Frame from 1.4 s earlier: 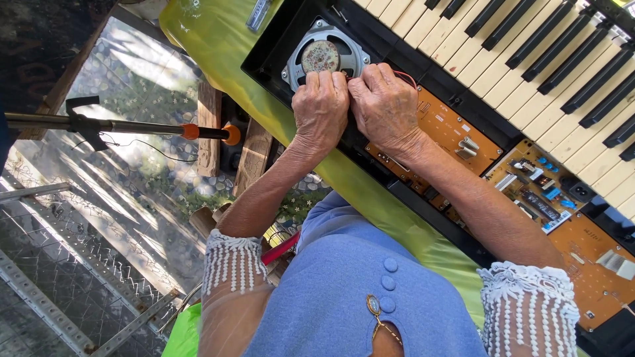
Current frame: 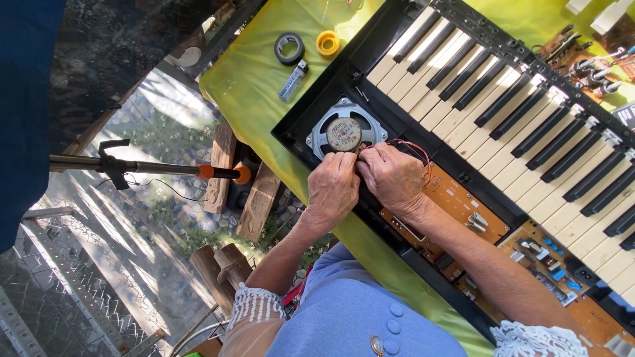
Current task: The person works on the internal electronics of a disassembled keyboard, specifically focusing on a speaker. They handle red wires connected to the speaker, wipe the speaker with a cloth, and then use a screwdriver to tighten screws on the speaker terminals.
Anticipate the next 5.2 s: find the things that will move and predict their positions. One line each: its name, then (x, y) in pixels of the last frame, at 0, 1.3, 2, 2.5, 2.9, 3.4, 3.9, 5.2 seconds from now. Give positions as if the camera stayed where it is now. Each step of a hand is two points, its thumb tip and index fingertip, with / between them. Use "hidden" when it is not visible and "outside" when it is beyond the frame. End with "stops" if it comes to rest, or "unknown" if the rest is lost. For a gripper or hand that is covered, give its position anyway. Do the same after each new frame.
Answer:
red and black speaker wires: (409, 147) (410, 147) (409, 150) (412, 152) (411, 152) (414, 161) (422, 148) (419, 150)
left hand: (353, 173)/(354, 165) (345, 166)/(361, 156) (356, 158)/(360, 153) (357, 158)/(359, 155) (357, 160)/(361, 155) (359, 160)/(364, 158) (366, 159)/(368, 157) (366, 163)/(365, 163)
right hand: (359, 160)/(365, 157) (367, 151)/(367, 156) (361, 150)/(360, 150) (369, 148)/(368, 156) (366, 151)/(367, 160) (357, 162)/(360, 163) (375, 158)/(374, 154) (381, 165)/(386, 172)

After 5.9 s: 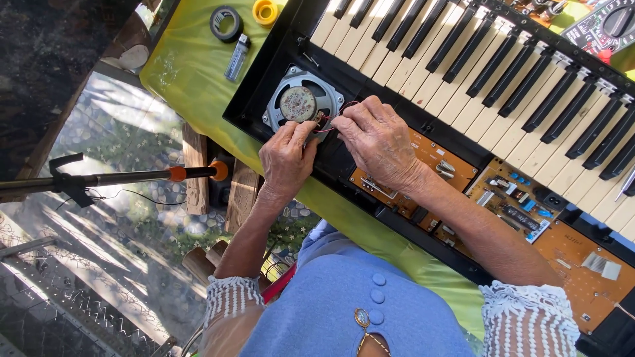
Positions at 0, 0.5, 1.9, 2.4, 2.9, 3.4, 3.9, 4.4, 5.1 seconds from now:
red and black speaker wires: (342, 109) (328, 120) (344, 115) (343, 118) (339, 119) (347, 107) (349, 108) stops
left hand: (318, 137)/(312, 127) (308, 134)/(305, 121) (327, 133)/(323, 133) (334, 146)/(325, 147) (328, 138)/(323, 141) (327, 126)/(330, 133) (340, 138)/(340, 131) (342, 138)/(337, 133) (321, 124)/(329, 124)
right hand: (334, 129)/(338, 124) (328, 121)/(335, 124) (346, 124)/(354, 125) (342, 124)/(352, 124) (340, 122)/(343, 119) (330, 135)/(338, 136) (342, 129)/(347, 132) (345, 129)/(348, 132) (344, 127)/(351, 128)

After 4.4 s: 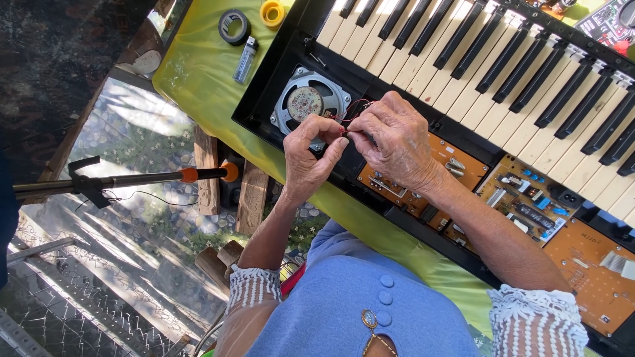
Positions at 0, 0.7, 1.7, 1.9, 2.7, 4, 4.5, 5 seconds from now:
red and black speaker wires: (355, 107) (358, 104) (352, 103) (350, 104) (332, 117) (333, 121) (394, 111) (390, 106)
left hand: (348, 136)/(342, 131) (326, 122)/(334, 121) (330, 126)/(329, 119) (309, 128)/(315, 125) (300, 137)/(312, 133) (307, 138)/(320, 134) (308, 138)/(321, 129) (310, 138)/(323, 126)
right hand: (350, 126)/(353, 129) (350, 124)/(357, 125) (346, 122)/(350, 123) (343, 126)/(351, 125) (331, 114)/(342, 115) (336, 124)/(341, 118) (337, 123)/(342, 121) (337, 126)/(339, 116)

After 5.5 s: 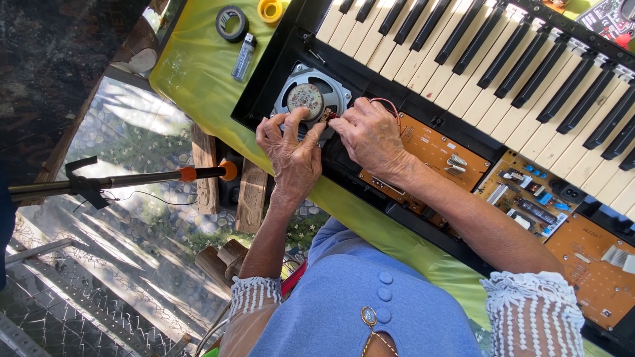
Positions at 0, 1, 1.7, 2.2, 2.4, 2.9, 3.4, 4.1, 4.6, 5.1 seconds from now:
red and black speaker wires: (387, 102) (390, 104) (390, 106) (388, 109) (387, 110) (363, 106) (338, 102) (345, 104) hidden hidden
right hand: (337, 128)/(338, 126) (337, 128)/(339, 122) (328, 111)/(333, 115) (316, 109)/(319, 101) (311, 109)/(313, 100) (328, 107)/(336, 87) (350, 73)/(354, 78) (355, 78)/(361, 81) (318, 104)/(328, 100) (319, 97)/(324, 102)

